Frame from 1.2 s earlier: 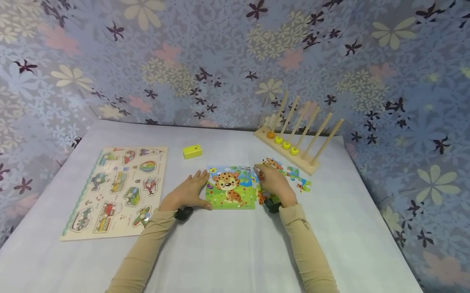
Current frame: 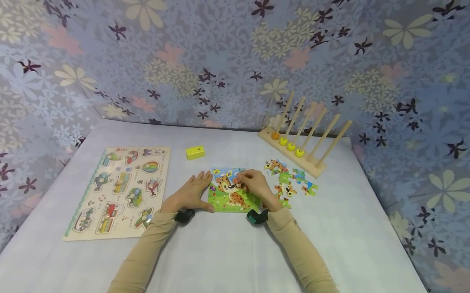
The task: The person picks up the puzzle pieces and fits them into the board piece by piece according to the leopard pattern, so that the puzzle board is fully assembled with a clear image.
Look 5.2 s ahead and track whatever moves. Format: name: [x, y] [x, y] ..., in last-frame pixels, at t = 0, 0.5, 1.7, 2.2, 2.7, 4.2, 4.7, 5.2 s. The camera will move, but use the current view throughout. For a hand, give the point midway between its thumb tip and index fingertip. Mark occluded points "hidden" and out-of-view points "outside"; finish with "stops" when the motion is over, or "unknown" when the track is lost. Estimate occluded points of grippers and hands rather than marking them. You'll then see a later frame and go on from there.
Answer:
blue corner jigsaw piece with yellow sun: [232, 175] [219, 175] stops
jigsaw piece with leopard forehead and sky: [281, 168] [281, 168] [281, 168] [284, 167] [283, 162] [231, 176] stops
right hand: [243, 176] [227, 179] [227, 173] [286, 161] [286, 162] [252, 162] [278, 163] [272, 171]

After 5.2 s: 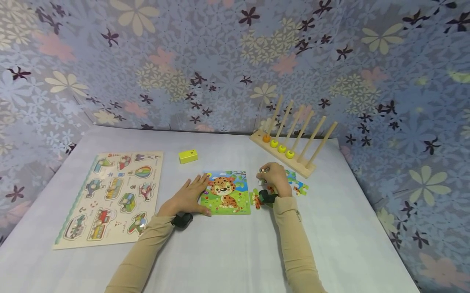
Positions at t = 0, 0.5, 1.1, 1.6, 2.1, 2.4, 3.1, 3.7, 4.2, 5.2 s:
jigsaw piece with leopard cheek and grass: [263, 172] [233, 181] [214, 186] stops
green grass corner jigsaw piece: [277, 177] [277, 177] [277, 177] [277, 177] [277, 177] [277, 177] [277, 174] [221, 190] [210, 203] [209, 203]
right hand: [264, 172] [241, 178] [222, 191] [222, 191] [230, 180] [278, 171] [280, 173] [231, 181] [216, 194] [215, 193]

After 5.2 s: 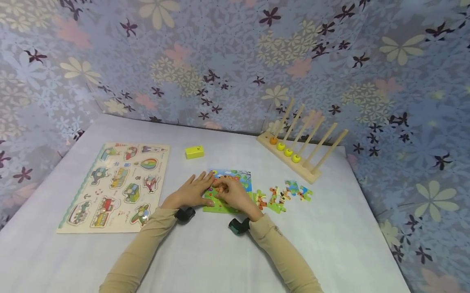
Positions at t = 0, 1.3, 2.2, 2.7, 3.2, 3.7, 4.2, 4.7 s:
blue corner jigsaw piece with tree branch: [292, 187] [289, 178] [243, 175] stops
jigsaw piece with leopard face: [280, 195] [280, 195] [280, 195] [280, 195] [280, 195] [283, 191] [272, 169] [265, 166]
right hand: [219, 191] [288, 177] [245, 175] [263, 171] [285, 187] [285, 191] [277, 172] [266, 172]

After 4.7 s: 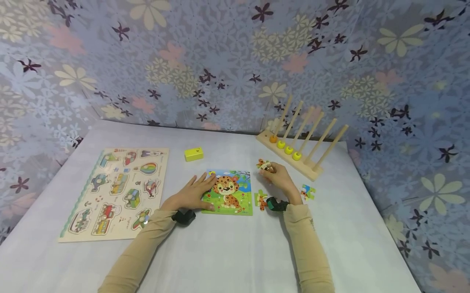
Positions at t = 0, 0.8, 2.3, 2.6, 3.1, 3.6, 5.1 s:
jigsaw piece with leopard face: [264, 165] [236, 177] [229, 187] [229, 186] [228, 188] stops
jigsaw piece with leopard paws: [261, 199] [261, 199] [261, 199] [261, 199] [261, 199] [261, 199] [266, 184]
right hand: [266, 171] [237, 177] [230, 186] [230, 186] [231, 188] [231, 188] [269, 184]

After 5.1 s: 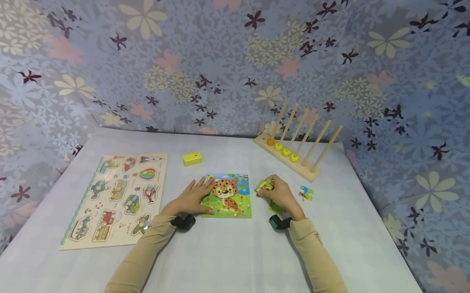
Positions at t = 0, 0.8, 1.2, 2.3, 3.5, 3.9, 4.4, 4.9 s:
jigsaw piece with leopard paws: [264, 186] [239, 193] [226, 199] [227, 204] stops
green corner jigsaw piece with leopard tail: [277, 208] [277, 208] [277, 208] [277, 208] [276, 205] [264, 187] [265, 184] [267, 179]
right hand: [266, 186] [244, 197] [235, 195] [230, 199] [274, 199] [262, 185] [266, 177] [271, 176]

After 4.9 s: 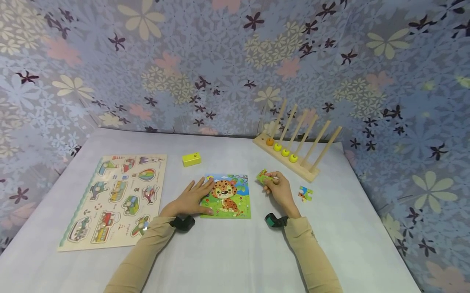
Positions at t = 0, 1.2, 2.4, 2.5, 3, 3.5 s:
green corner jigsaw piece with leopard tail: [266, 179] [242, 202] [242, 209] stops
blue and green edge jigsaw piece: [305, 194] [305, 194] [305, 194] [305, 194] [299, 193] [278, 180]
right hand: [270, 177] [247, 197] [300, 175] [309, 178] [301, 191] [280, 178]

